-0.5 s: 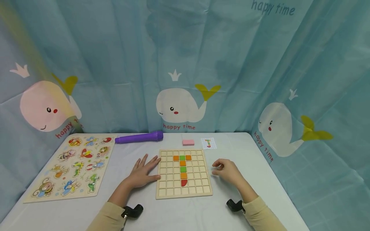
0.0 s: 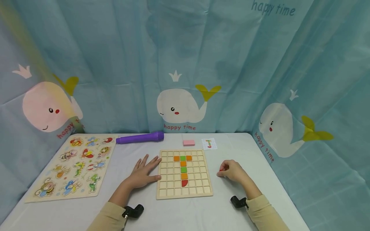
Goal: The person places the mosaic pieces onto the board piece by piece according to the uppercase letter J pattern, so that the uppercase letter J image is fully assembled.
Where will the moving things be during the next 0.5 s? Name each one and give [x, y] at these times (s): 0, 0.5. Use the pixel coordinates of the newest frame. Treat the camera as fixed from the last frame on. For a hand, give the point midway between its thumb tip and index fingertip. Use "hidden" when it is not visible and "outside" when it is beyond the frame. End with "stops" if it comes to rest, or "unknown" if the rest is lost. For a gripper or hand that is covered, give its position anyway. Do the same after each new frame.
red mosaic piece: [224, 167] [206, 170]
right hand: [216, 174] [201, 173]

